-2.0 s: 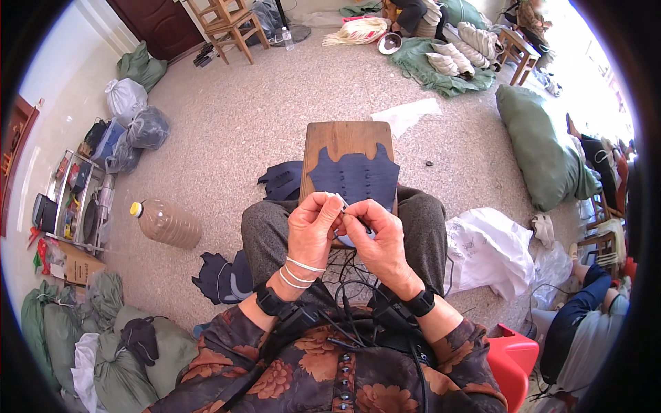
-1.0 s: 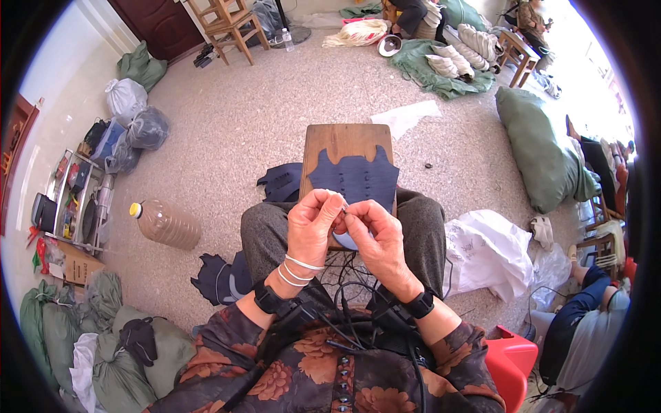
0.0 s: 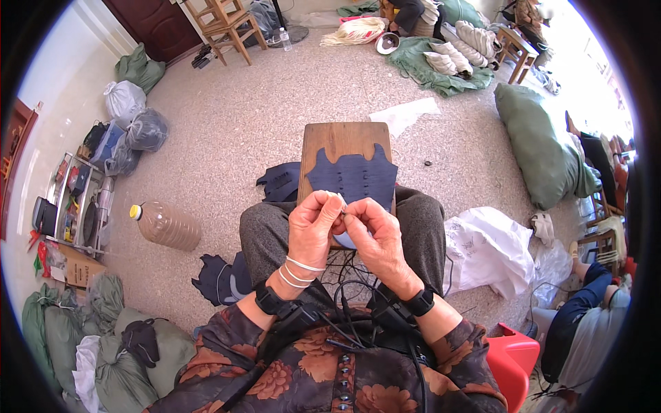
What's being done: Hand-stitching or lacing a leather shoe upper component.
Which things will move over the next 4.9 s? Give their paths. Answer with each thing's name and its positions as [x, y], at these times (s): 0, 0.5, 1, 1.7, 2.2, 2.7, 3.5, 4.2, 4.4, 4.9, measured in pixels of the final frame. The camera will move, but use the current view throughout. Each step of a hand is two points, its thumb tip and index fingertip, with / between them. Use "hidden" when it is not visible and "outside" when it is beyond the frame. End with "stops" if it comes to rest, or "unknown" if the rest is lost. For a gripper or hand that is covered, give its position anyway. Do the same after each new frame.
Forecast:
navy shoe upper: [352, 183] [352, 183] [352, 183] [352, 183] [352, 183] [352, 201] [335, 182] [338, 190] [338, 190] [346, 187]
black lace with pale tips: [343, 206] [341, 215] [338, 222] [352, 247] [401, 254] [362, 258] [421, 272] [426, 222] [356, 201] [354, 195]
left hand: [335, 198]/[337, 207] [336, 199]/[338, 206] [253, 141]/[259, 146] [328, 209]/[325, 212] [333, 236]/[337, 244] [353, 240]/[355, 251] [356, 218]/[351, 214] [273, 160]/[269, 175] [315, 176]/[302, 184] [347, 193]/[344, 188]
right hand: [347, 216]/[344, 218] [346, 216]/[345, 217] [426, 176]/[422, 175] [375, 224]/[368, 219] [455, 182]/[450, 174] [370, 239]/[366, 217] [476, 213]/[458, 214] [508, 144]/[496, 141] [422, 168]/[417, 160] [369, 189]/[370, 188]

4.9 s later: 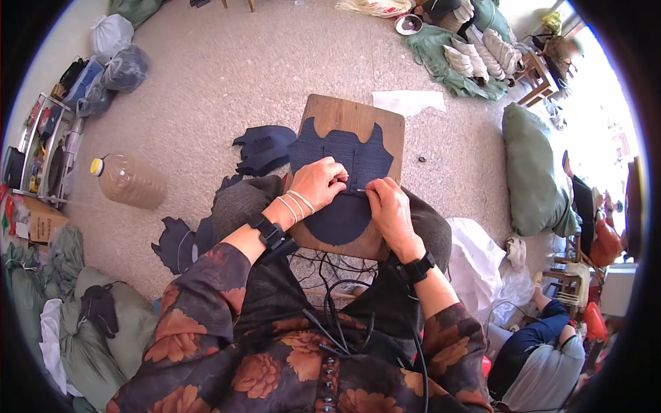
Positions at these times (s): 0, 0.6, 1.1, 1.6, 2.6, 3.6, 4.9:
navy shoe upper: [344, 181] [344, 187] [347, 193] [346, 194] [346, 191] stops
black lace with pale tips: [351, 192] [354, 195] [357, 201] [355, 201] [361, 215] [358, 217] [369, 221]
left hand: [343, 186]/[341, 180] [346, 195]/[349, 185] [347, 203]/[351, 191] [350, 205]/[354, 193] [350, 202]/[354, 191] [348, 202]/[351, 188] [345, 191]/[350, 185]

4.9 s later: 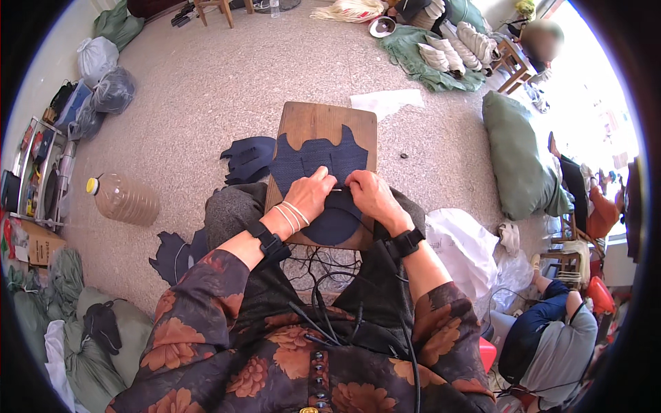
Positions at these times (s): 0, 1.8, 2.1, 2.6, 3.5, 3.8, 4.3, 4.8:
black lace with pale tips: [351, 215] [322, 247] [322, 247] [325, 248] [320, 249] stops
left hand: [326, 188]/[330, 183] [298, 162]/[298, 168] [301, 191]/[299, 190] [303, 192]/[300, 191] stops
right hand: [354, 180]/[351, 182] [342, 165]/[335, 166] [347, 166]/[339, 166] [341, 159]/[342, 161] [339, 203]/[333, 196] [337, 202]/[327, 189] [338, 199]/[331, 186] [336, 197]/[330, 187]

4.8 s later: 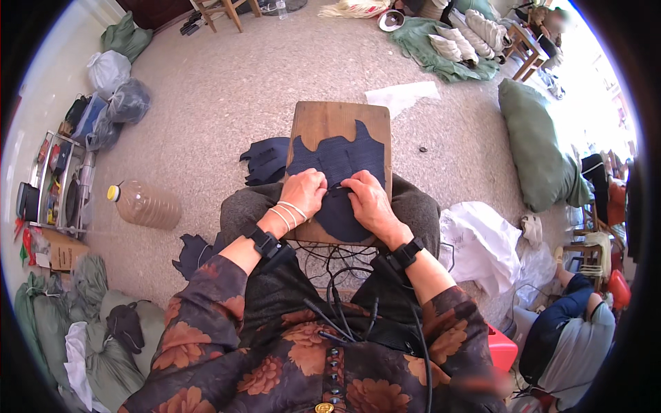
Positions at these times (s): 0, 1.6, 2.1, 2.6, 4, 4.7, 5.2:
black lace with pale tips: [335, 245] [332, 191] [334, 192] [339, 187] [342, 187] [344, 185] [348, 180]
left hand: [322, 188]/[319, 188] [324, 191]/[322, 189] [324, 190]/[324, 188] [320, 185]/[325, 189] [337, 179]/[334, 180] [342, 160]/[348, 158] [348, 154]/[349, 150]
right hand: [352, 194]/[345, 184] [347, 188]/[348, 185] [346, 186]/[347, 183] [362, 188]/[363, 184] [357, 199]/[358, 191] [355, 160]/[347, 154] [354, 149]/[347, 147]

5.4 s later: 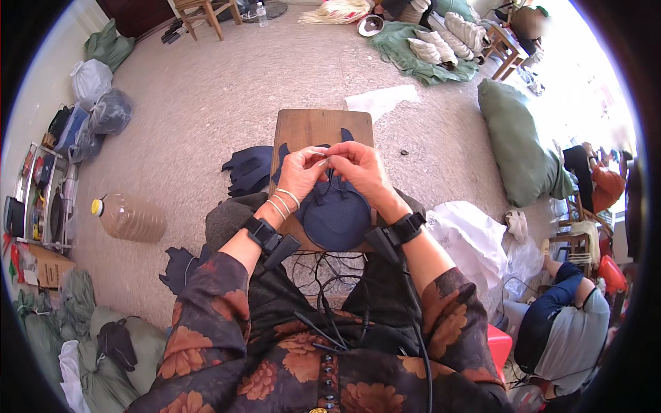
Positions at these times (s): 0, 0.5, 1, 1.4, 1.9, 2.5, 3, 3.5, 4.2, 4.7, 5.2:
navy shoe upper: [330, 196] [334, 195] [326, 202] [322, 204] [323, 197] [326, 204] [335, 208] [333, 207] [329, 212] [323, 213] [318, 218]
black lace with pale tips: [332, 184] [333, 185] [328, 186] [321, 191] [317, 195] [318, 209] [342, 183] [354, 183] [347, 165] [335, 197] [355, 155]
left hand: [330, 160]/[333, 153] [332, 160]/[336, 163] [329, 159]/[334, 162] [323, 167]/[327, 166] [307, 253]/[308, 248] [327, 225]/[314, 206] [329, 236]/[317, 210] [328, 234]/[318, 205] [346, 192]/[346, 177] [346, 164]/[349, 180] [364, 168]/[367, 185]
right hand: [334, 158]/[327, 154] [354, 162]/[349, 157] [354, 194]/[352, 188] [323, 171]/[319, 178] [338, 166]/[334, 171] [352, 184]/[343, 188] [378, 157]/[369, 154] [397, 150]/[392, 147] [369, 136]/[357, 135] [339, 204]/[336, 193] [322, 201]/[330, 204]

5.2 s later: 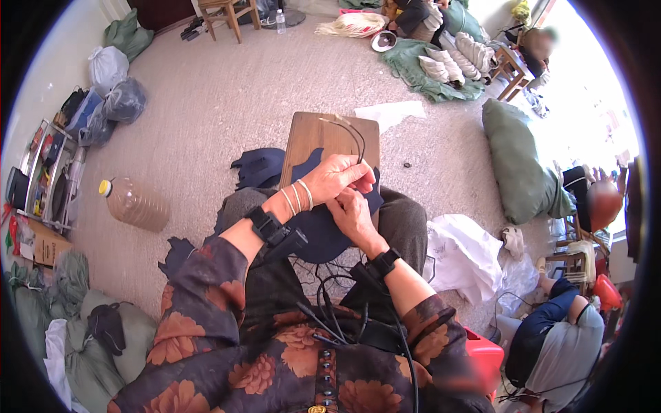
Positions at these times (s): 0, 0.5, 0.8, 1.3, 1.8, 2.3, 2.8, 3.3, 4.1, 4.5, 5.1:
navy shoe upper: [322, 211] [322, 204] [328, 203] [331, 203] [336, 200] [330, 201] [330, 202] [330, 206] [333, 206] stops
black lace with pale tips: [360, 155] [345, 172] [339, 179] [345, 180] [346, 178] [344, 182] [345, 191] [327, 197] stops
left hand: [368, 165]/[370, 181] [373, 137]/[374, 145] [368, 143]/[367, 144] [372, 131]/[371, 134] [374, 127]/[376, 140] [375, 128]/[378, 139] [347, 125]/[350, 136] [322, 168]/[326, 180] [318, 200]/[320, 190] [325, 216]/[323, 202] [325, 210]/[323, 205]
right hand: [326, 197]/[333, 200] [331, 196]/[331, 195] [336, 167]/[328, 170] [357, 148]/[341, 153] [350, 145]/[337, 152] [352, 145]/[341, 153] [371, 151]/[363, 149] [351, 196]/[351, 192] [350, 213]/[353, 210] [351, 212]/[353, 212] [356, 208]/[354, 205]

